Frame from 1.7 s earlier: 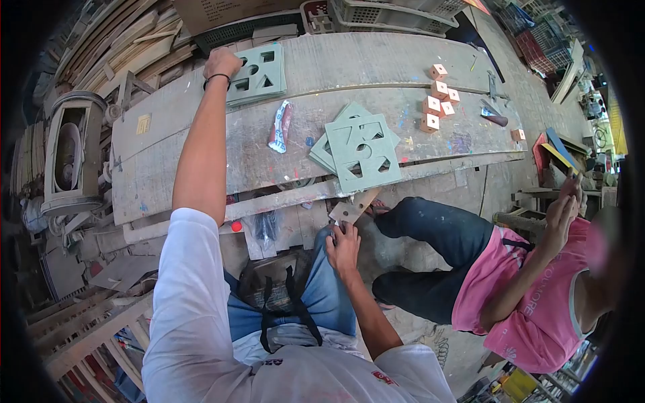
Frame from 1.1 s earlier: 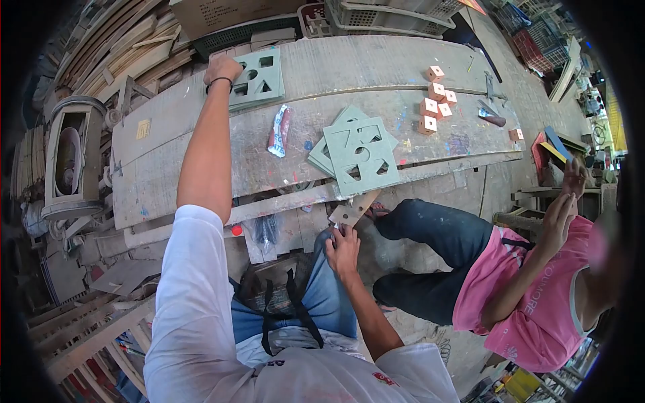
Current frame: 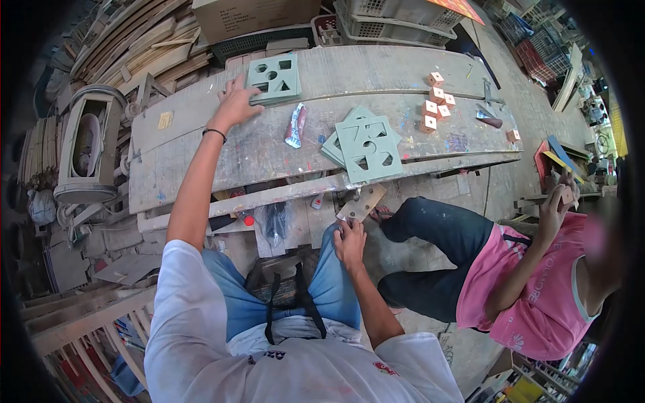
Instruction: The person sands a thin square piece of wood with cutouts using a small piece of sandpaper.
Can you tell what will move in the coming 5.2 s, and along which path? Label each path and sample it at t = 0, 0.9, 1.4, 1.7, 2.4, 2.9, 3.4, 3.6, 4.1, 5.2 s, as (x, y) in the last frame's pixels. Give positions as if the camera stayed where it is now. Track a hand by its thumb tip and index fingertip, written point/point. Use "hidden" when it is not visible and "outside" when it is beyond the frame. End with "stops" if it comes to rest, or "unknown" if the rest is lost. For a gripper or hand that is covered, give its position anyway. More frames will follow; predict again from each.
green square wooden panel with shape cutouts: (369, 148) (369, 148) (369, 148) (369, 148) (369, 148) (369, 148) (369, 148) (369, 148) (374, 147) (173, 334)
small folded brown sandpaper: (345, 224) (344, 224) (344, 224) (344, 224) hidden hidden hidden hidden hidden (261, 298)
left hand: (260, 111)/(256, 98) (285, 100)/(281, 85) (290, 103)/(288, 89) (288, 102)/(287, 90) (284, 104)/(287, 90) (261, 282)/(262, 283) (210, 277)/(222, 276) (234, 283)/(245, 283) (235, 285)/(245, 285) (139, 370)/(144, 305)
right hand: (336, 232)/(340, 224) (334, 232)/(337, 222) (334, 232)/(337, 222) (334, 232)/(336, 222) (331, 233)/(335, 223) (334, 234)/(339, 222) (383, 196)/(385, 187) (393, 171)/(391, 173) (397, 160)/(399, 163) (248, 302)/(245, 282)

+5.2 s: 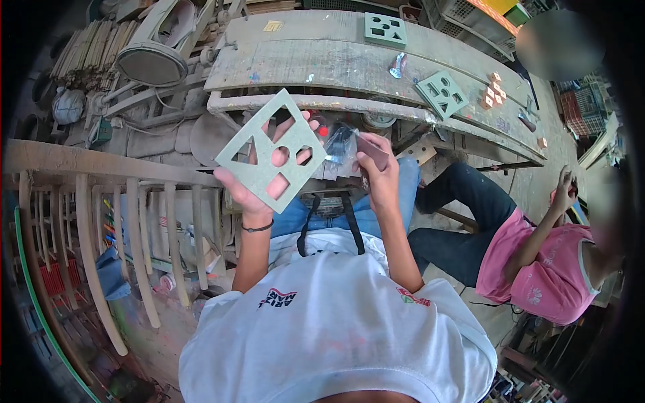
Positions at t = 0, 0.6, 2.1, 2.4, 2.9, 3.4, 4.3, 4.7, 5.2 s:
green square wooden panel with shape cutouts: (274, 152) (290, 154) (302, 160) (309, 163) (313, 163) (314, 164) (318, 170) (323, 171) (332, 171)
small folded brown sandpaper: (372, 153) (384, 157) (357, 128) (364, 130) (366, 129) (368, 129) (370, 132) (374, 133) (372, 167)
left hand: (208, 172)/(268, 102) (264, 195)/(291, 105) (274, 174)/(297, 126) (297, 178)/(313, 125) (298, 175)/(317, 126) (301, 173)/(317, 126) (308, 174)/(325, 133) (314, 174)/(327, 135) (314, 165)/(342, 133)
right hand: (357, 155)/(361, 135) (372, 161)/(370, 142) (348, 154)/(324, 126) (359, 148)/(337, 119) (355, 146)/(342, 120) (359, 147)/(343, 121) (355, 147)/(350, 125) (364, 151)/(355, 127) (369, 155)/(365, 146)

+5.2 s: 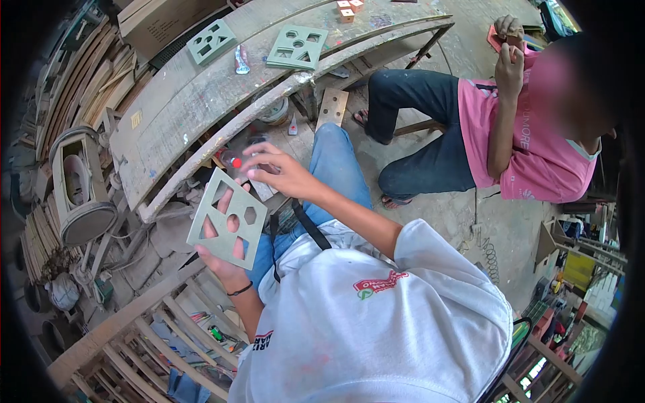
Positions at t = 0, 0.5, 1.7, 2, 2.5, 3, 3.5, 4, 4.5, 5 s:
green square wooden panel with shape cutouts: (230, 220) (257, 193) (282, 150) (277, 151) (252, 159) (225, 184) (221, 191) (225, 184) (223, 207) (225, 222)
small folded brown sandpaper: (263, 182) (302, 170) (323, 162) (320, 165) (308, 182) (287, 194) (282, 201) (289, 199) (289, 204) (281, 199)
left hand: (193, 248)/(211, 185) (216, 187)/(229, 180) (268, 170)/(277, 171) (267, 175)/(272, 179) (242, 201)/(244, 204) (219, 213)/(223, 221) (212, 219)/(222, 227) (219, 228)/(219, 222) (182, 237)/(207, 202) (167, 258)/(200, 182)
right hand: (251, 176)/(243, 172) (288, 178)/(286, 179) (307, 147)/(298, 154) (305, 147)/(296, 155) (288, 161)/(279, 167) (262, 194)/(264, 197) (257, 202)/(261, 203) (263, 187)/(262, 192) (264, 195)/(256, 200) (258, 203)/(261, 204)

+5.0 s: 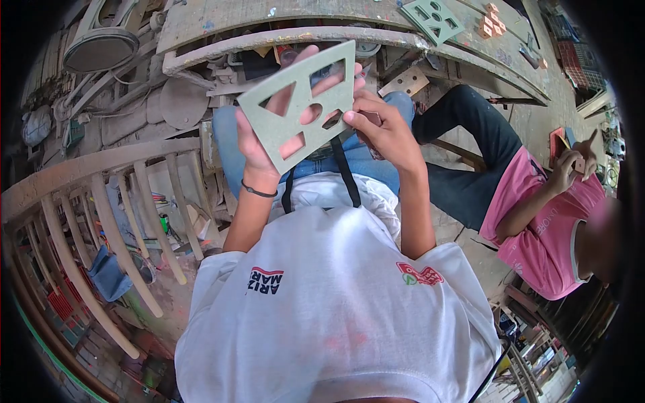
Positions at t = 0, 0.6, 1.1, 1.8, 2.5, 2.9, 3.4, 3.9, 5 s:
green square wooden panel with shape cutouts: (304, 108) (305, 114) (298, 111) (281, 110) (267, 119) (272, 126) (261, 125) (292, 132) (285, 85)
small folded brown sandpaper: (370, 127) (363, 125) (367, 99) (283, 118) (320, 146) (322, 154) (309, 121) (335, 131) (322, 128)
left hand: (210, 104)/(313, 48) (238, 126)/(322, 63) (231, 112)/(311, 63) (230, 111)/(289, 77) (285, 159)/(259, 72) (289, 171)/(272, 85) (239, 99)/(245, 67) (282, 131)/(276, 119) (271, 117)/(291, 78)
right hand: (345, 114)/(342, 118) (337, 117)/(335, 117) (351, 92)/(347, 58) (301, 119)/(259, 94) (339, 144)/(293, 137) (344, 147)/(301, 142) (280, 156)/(283, 96) (320, 143)/(290, 118) (329, 134)/(287, 109)

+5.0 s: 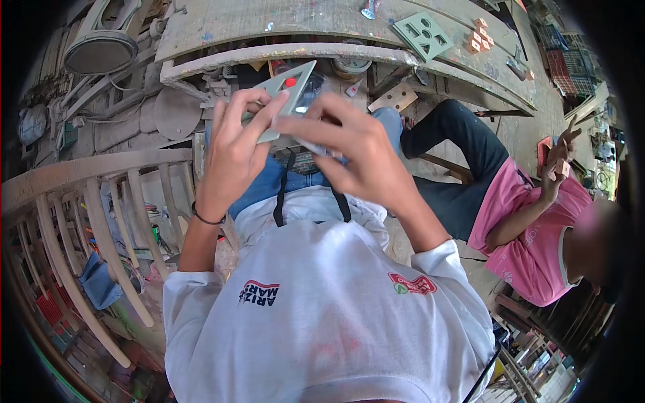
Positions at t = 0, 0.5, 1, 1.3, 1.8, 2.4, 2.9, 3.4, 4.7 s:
green square wooden panel with shape cutouts: (281, 101) (283, 105) (277, 109) (273, 112) (271, 108) (277, 119) (260, 120) stops
small folded brown sandpaper: (315, 143) (339, 99) (346, 82) (350, 73) (270, 131) (286, 123) (261, 133) (265, 130) (266, 129)
left hand: (266, 131)/(287, 94) (268, 137)/(291, 100) (262, 144)/(281, 110) (255, 128)/(266, 98) (259, 125)/(270, 115) (267, 121)/(273, 111) (232, 119)/(239, 114) (235, 115)/(241, 109) (236, 116)/(242, 111)
right hand: (322, 149)/(283, 125) (339, 119)/(301, 91) (329, 144)/(283, 124) (349, 84)/(331, 48) (286, 138)/(246, 120) (293, 135)/(264, 109) (311, 192)/(305, 152) outside/(462, 343) unknown

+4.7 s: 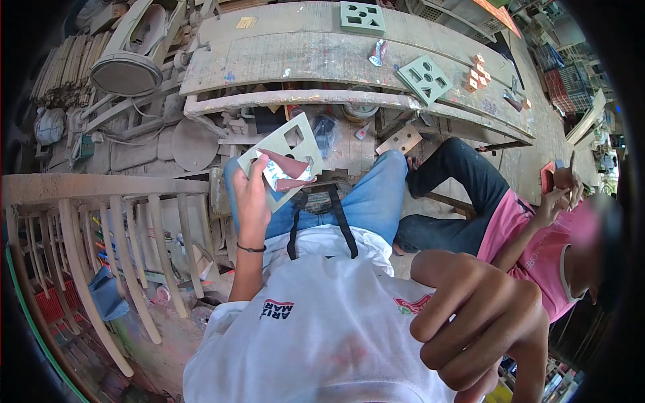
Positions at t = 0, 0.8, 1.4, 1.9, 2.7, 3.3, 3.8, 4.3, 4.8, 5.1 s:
green square wooden panel with shape cutouts: (283, 160) (285, 160) (291, 166) (288, 168) (307, 182) (308, 184) (278, 205) (269, 211) (254, 233) (275, 231)
small folded brown sandpaper: (286, 171) (291, 170) (309, 168) (329, 144) (375, 153) (313, 227) (309, 195) (270, 243) (307, 199) (309, 208)
left hand: (261, 157)/(265, 153) (271, 154)/(274, 147) (267, 153)/(281, 151) (240, 162)/(272, 161) (289, 186)/(296, 165) (288, 213)/(298, 174) (266, 214)/(276, 205) (257, 227)/(267, 229) (244, 237)/(253, 240) (273, 236)/(272, 223)

